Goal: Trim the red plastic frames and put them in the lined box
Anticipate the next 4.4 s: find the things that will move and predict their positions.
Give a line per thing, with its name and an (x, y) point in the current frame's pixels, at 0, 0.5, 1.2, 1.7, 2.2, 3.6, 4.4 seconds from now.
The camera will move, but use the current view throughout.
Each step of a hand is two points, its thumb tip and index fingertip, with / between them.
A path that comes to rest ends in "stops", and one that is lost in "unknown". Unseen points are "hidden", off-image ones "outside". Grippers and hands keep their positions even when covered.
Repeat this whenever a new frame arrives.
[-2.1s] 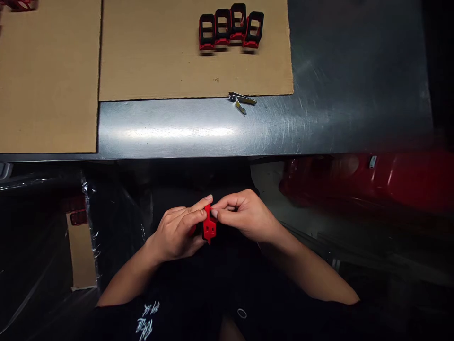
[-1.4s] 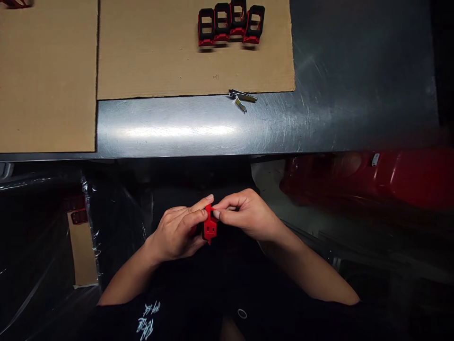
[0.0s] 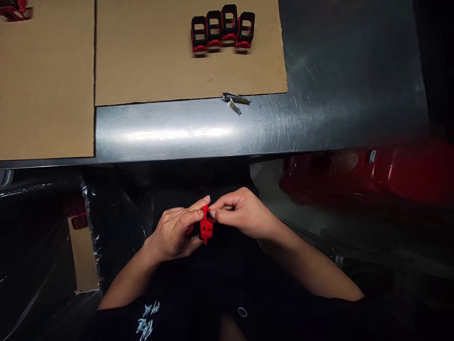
red and black plastic frame: (206, 225) (206, 226) (190, 213) (189, 210) (171, 219) hidden hidden
red and black plastic frame: hidden hidden hidden hidden (187, 214) hidden (195, 202)
left hand: (208, 235)/(205, 212) (208, 235)/(205, 212) (202, 242)/(185, 191) (201, 232)/(177, 192) (187, 227)/(181, 200) unknown
right hand: (210, 213)/(205, 219) (211, 213)/(206, 218) (194, 232)/(195, 227) (192, 230)/(193, 216) (192, 226)/(189, 220) (166, 211)/(170, 207) (193, 220)/(195, 206)

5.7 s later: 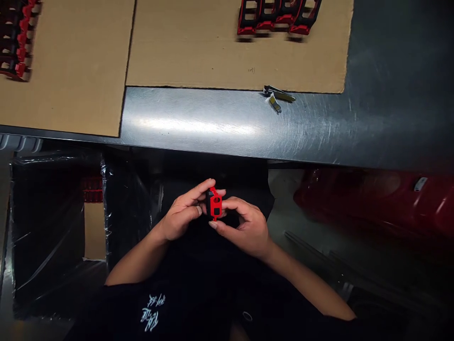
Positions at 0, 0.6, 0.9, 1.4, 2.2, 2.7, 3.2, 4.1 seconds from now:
left hand: (204, 210)/(214, 181) (216, 218)/(214, 179) (212, 217)/(214, 178) (219, 221)/(208, 176) (221, 223)/(205, 180) (219, 219)/(214, 184) (215, 213)/(211, 183) (208, 228)/(228, 193)
right hand: (211, 221)/(213, 209) (222, 222)/(215, 207) (223, 215)/(218, 213) (217, 217)/(215, 216) (224, 214)/(214, 213) (220, 213)/(220, 208) (220, 220)/(214, 205) (216, 223)/(217, 214)

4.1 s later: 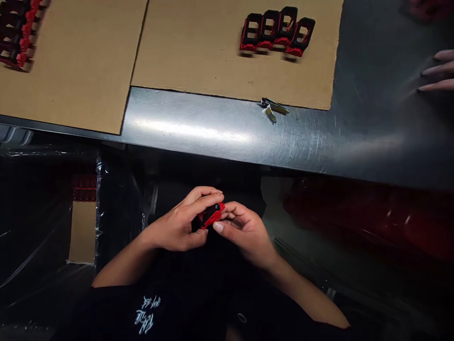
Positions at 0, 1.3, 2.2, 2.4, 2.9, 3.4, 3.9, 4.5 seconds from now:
red and black plastic frame: (211, 214) (223, 215) (205, 194) (209, 193) (221, 213) (221, 212) (220, 212) (214, 208)
metal nail clipper with yellow lever: (272, 107) (272, 107) (277, 117) (295, 130) (238, 226) (238, 226) (237, 226) (227, 222)
left hand: (205, 229)/(226, 194) (219, 227)/(221, 192) (210, 213)/(204, 174) (212, 214)/(204, 173) (219, 232)/(228, 189) (218, 229)/(229, 189) (219, 232)/(228, 188) (213, 222)/(223, 186)
right hand: (213, 223)/(214, 215) (212, 210)/(221, 217) (276, 124)/(286, 118) (284, 141)/(288, 136) (230, 234)/(226, 233) (230, 233)/(227, 235) (229, 234)/(227, 233) (224, 229)/(221, 228)

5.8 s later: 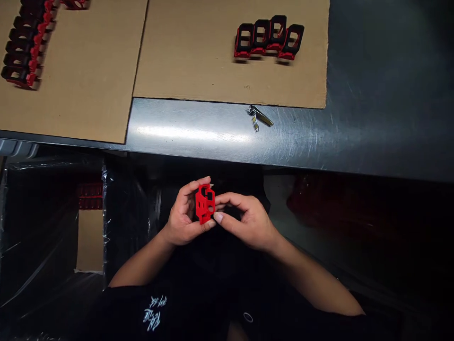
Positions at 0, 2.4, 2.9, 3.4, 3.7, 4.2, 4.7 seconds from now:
red and black plastic frame: (205, 204) hidden (209, 187) (192, 178) (232, 186) (252, 200) (249, 203)
metal nail clipper with yellow lever: (258, 117) (249, 196) (259, 186) (225, 204) (256, 196) (284, 221) (276, 230)
right hand: (215, 214)/(207, 208) (254, 197)/(239, 194) (264, 189)/(245, 188) (207, 215)/(211, 198) (246, 199)/(242, 193) (256, 227)/(263, 222) (251, 233)/(258, 231)

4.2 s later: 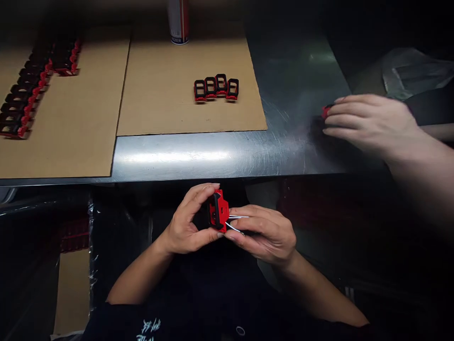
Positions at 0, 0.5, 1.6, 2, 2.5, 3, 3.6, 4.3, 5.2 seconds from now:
red and black plastic frame: (219, 210) (219, 213) (215, 216) (215, 218) (216, 218) (214, 217) (200, 211) (181, 216) (190, 216)
metal nail clipper with yellow lever: (236, 222) (235, 231) (231, 231) (232, 232) (232, 232) (228, 232) (221, 216) (216, 136) (216, 136)
left hand: (224, 237)/(216, 187) (224, 243)/(217, 191) (224, 244)/(212, 195) (224, 248)/(212, 195) (224, 248)/(213, 196) (221, 246)/(212, 195) (210, 235)/(190, 188) (193, 240)/(174, 198) (198, 238)/(182, 195)
right hand: (225, 233)/(228, 227) (224, 239)/(227, 236) (225, 242)/(230, 240) (225, 243)/(231, 240) (225, 243)/(230, 240) (222, 242)/(224, 239) (218, 218)/(226, 221) (219, 170)/(216, 168) (198, 227)/(190, 214)

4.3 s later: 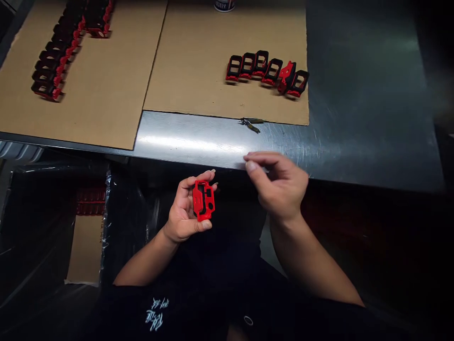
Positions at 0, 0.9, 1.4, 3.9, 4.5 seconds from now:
red and black plastic frame: (204, 201) (210, 202) (211, 207) hidden hidden
red and black plastic frame: (286, 77) (286, 77) (286, 77) (286, 77) (307, 95)
red and black plastic frame: (298, 83) (298, 83) (298, 83) (306, 63) (352, 84)
left hand: (213, 227)/(198, 181) (216, 225)/(203, 180) (218, 233)/(206, 187) (108, 209)/(103, 212) (223, 211)/(225, 198)
right hand: (251, 160)/(248, 157) (218, 215)/(210, 201) (215, 220)/(207, 207) (285, 99)/(291, 82) (304, 115)/(303, 108)

